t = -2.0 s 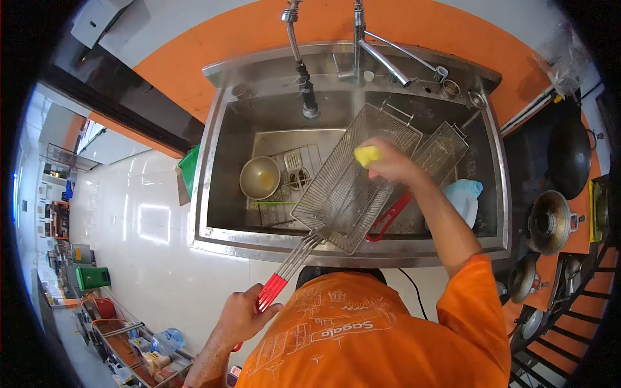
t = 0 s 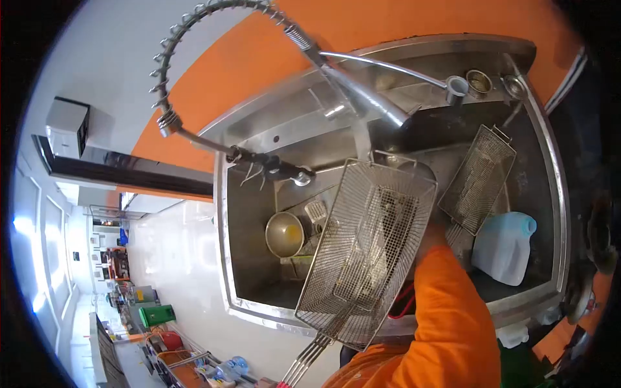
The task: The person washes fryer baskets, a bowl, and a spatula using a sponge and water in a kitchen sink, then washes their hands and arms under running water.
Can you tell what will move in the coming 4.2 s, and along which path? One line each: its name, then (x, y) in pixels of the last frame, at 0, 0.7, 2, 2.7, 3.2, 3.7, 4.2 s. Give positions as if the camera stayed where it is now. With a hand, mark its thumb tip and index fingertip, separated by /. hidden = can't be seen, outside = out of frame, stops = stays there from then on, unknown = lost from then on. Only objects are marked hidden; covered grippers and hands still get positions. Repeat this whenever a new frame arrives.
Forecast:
large wire fryer basket with red handle: (361, 260) (331, 307) (318, 343) (317, 346) (325, 357) (326, 340) (328, 301)
yellow sponge with red scrubber: hidden (355, 194) (307, 246) (333, 214) (373, 171) (377, 178) (389, 177)
left hand: outside outside outside outside outside outside outside/(293, 384)
right hand: (402, 179)/(406, 176) (377, 204)/(368, 194) (302, 250)/(310, 235) (333, 215)/(331, 201) (357, 172)/(387, 161) (366, 183)/(381, 160) (376, 195)/(392, 181)

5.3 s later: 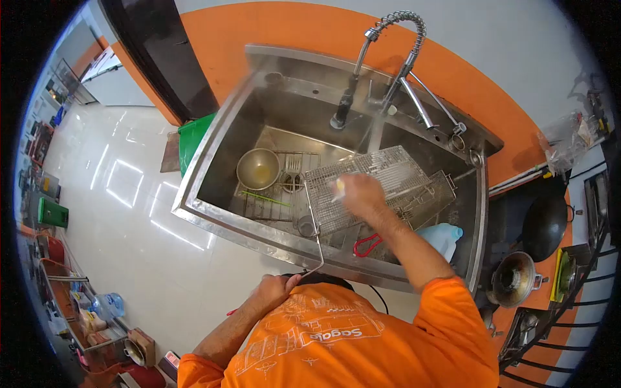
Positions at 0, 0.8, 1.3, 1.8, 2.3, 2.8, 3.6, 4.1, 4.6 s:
large wire fryer basket with red handle: (357, 194) (361, 197) (362, 197) (359, 195) (358, 192) (360, 192) (366, 188) (392, 193) (384, 192)
yellow sponge with red scrubber: (340, 186) (356, 190) (394, 195) (430, 172) (422, 200) (377, 212) (368, 216) (396, 215) (394, 220)
left hand: (299, 277)/(291, 286) (307, 278)/(298, 290) (308, 279)/(298, 290) (306, 279)/(297, 292) (308, 280)/(298, 296) (311, 278)/(302, 300) (313, 272)/(298, 289) (329, 279)/(309, 294) (318, 275)/(307, 276)
right hand: (341, 183)/(349, 182) (357, 196)/(359, 193) (391, 192)/(395, 193) (431, 167)/(435, 172) (419, 201)/(422, 204) (374, 211)/(370, 219) (366, 219)/(365, 220) (395, 209)/(396, 212) (392, 214)/(395, 218)

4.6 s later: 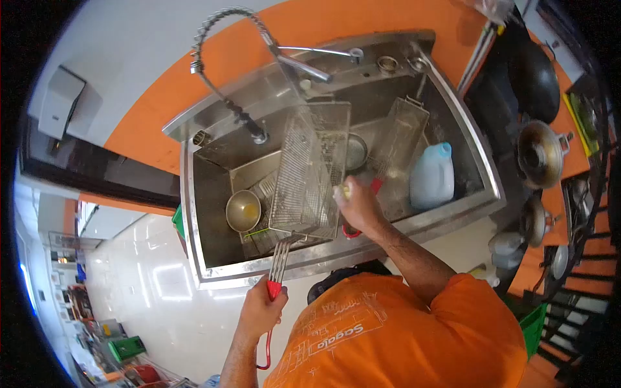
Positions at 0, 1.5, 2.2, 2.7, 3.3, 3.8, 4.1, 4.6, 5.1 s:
large wire fryer basket with red handle: (307, 179) (312, 170) (313, 171) (290, 180) (294, 173) (297, 180) (300, 179) (319, 169) (321, 182)
yellow sponge with red scrubber: (344, 192) (333, 225) (376, 145) (346, 142) (342, 128) (338, 128) (333, 153) (368, 128) (377, 96)
left hand: (286, 290)/(280, 294) (295, 274)/(281, 260) (267, 294)/(264, 286) (262, 291)/(261, 289) (259, 276)/(252, 281) (248, 290)/(248, 287) (254, 294)/(248, 293) (269, 299)/(262, 298) (289, 315)/(277, 319)
right hand: (337, 190)/(346, 190) (332, 229)/(333, 226) (378, 147)/(379, 140) (351, 143)/(353, 138) (338, 128)/(339, 138) (335, 134)/(336, 142) (333, 156)/(336, 162) (365, 125)/(351, 126) (379, 97)/(373, 103)

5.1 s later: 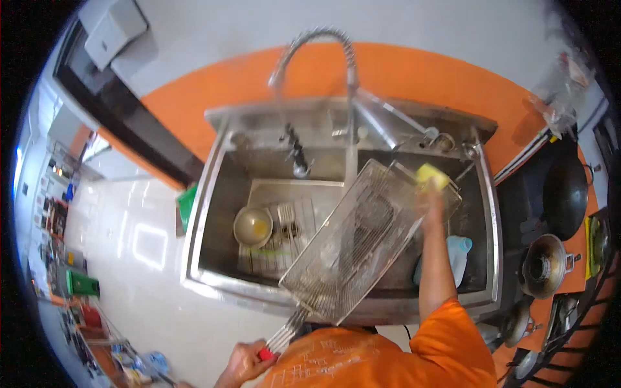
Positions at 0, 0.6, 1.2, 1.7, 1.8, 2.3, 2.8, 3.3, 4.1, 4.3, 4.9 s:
large wire fryer basket with red handle: (351, 247) (356, 253) (358, 251) (315, 242) (312, 236) (315, 238) (332, 245) (343, 244) (346, 244) (346, 246) (350, 260)
yellow sponge with red scrubber: (431, 178) (366, 176) (373, 173) (383, 200) (385, 206) (389, 208) (394, 213) (398, 227) (364, 237) (331, 270) (329, 204)
left hand: (277, 357)/(263, 357) (289, 353)/(279, 350) (293, 353)/(280, 350) (278, 353)/(268, 349) (278, 350)/(268, 346) (287, 332)/(278, 338) (296, 327)/(286, 331) (306, 327)/(297, 331) (309, 326)/(300, 332) (310, 326)/(301, 332) (314, 330)/(309, 333)
right hand: (432, 181)/(423, 183) (358, 187)/(367, 186) (378, 168)/(366, 176) (378, 194)/(377, 195) (383, 199)/(377, 199) (393, 191)/(370, 188) (389, 205)/(380, 211) (389, 220)/(388, 218) (353, 248)/(359, 237) (323, 273)/(327, 264) (325, 213)/(329, 202)

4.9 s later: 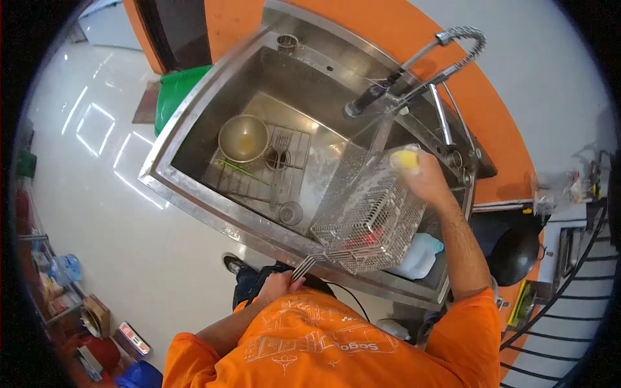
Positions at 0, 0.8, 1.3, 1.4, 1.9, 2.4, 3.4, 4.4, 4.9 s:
large wire fryer basket with red handle: (367, 218) (394, 234) (394, 234) (391, 233) (391, 220) (379, 227) (351, 200) (352, 180) (391, 191)
yellow sponge with red scrubber: (405, 161) (347, 186) (345, 189) (341, 192) (377, 149) (425, 156) (384, 210) (408, 201) (442, 230)
left hand: (304, 281)/(292, 282) (305, 282)/(299, 284) (306, 283)/(302, 284) (305, 282)/(302, 282) (306, 284)/(302, 285) (304, 285)/(299, 289) (309, 280)/(303, 284) (300, 292)/(292, 285) (336, 296)/(323, 296)
right hand: (398, 167)/(401, 158) (341, 179)/(356, 181) (341, 197)/(352, 189) (338, 201)/(346, 194) (376, 152)/(381, 150) (428, 158)/(422, 155) (407, 215)/(385, 203) (409, 200)/(405, 195) (437, 235)/(440, 229)

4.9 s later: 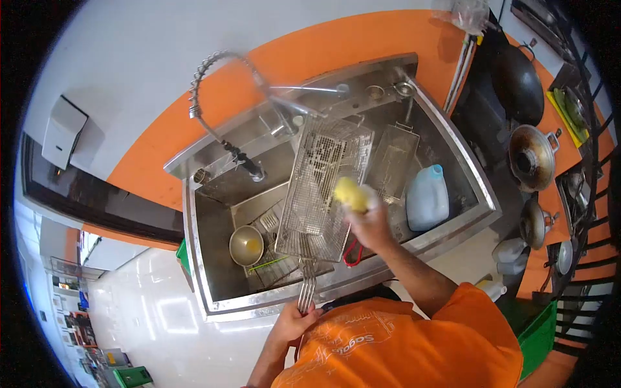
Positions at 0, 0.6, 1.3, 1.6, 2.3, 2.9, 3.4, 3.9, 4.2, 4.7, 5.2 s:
large wire fryer basket with red handle: (322, 196) (382, 171) (395, 151) (388, 155) (396, 158) (392, 163) stops
yellow sponge with red scrubber: (350, 195) (437, 193) (439, 198) (436, 196) (429, 193) (430, 186) (368, 185) (343, 240) (336, 242) (332, 221) (295, 175)
left hand: (322, 311)/(309, 318) (356, 264)/(346, 254) (381, 196)/(376, 189) (384, 193)/(380, 191) (410, 184)/(402, 191) (367, 210)/(364, 209) (274, 253)/(276, 259) (289, 249)/(287, 249) (285, 245)/(285, 247) (285, 245)/(287, 247) (267, 247)/(271, 248)
right hand: (346, 206)/(349, 195) (431, 194)/(433, 192) (434, 197)/(436, 196) (430, 195)/(433, 194) (424, 192)/(426, 190) (424, 184)/(427, 181) (360, 183)/(367, 177) (335, 244)/(351, 230) (327, 243)/(348, 229) (325, 221)/(340, 213) (290, 182)/(298, 170)

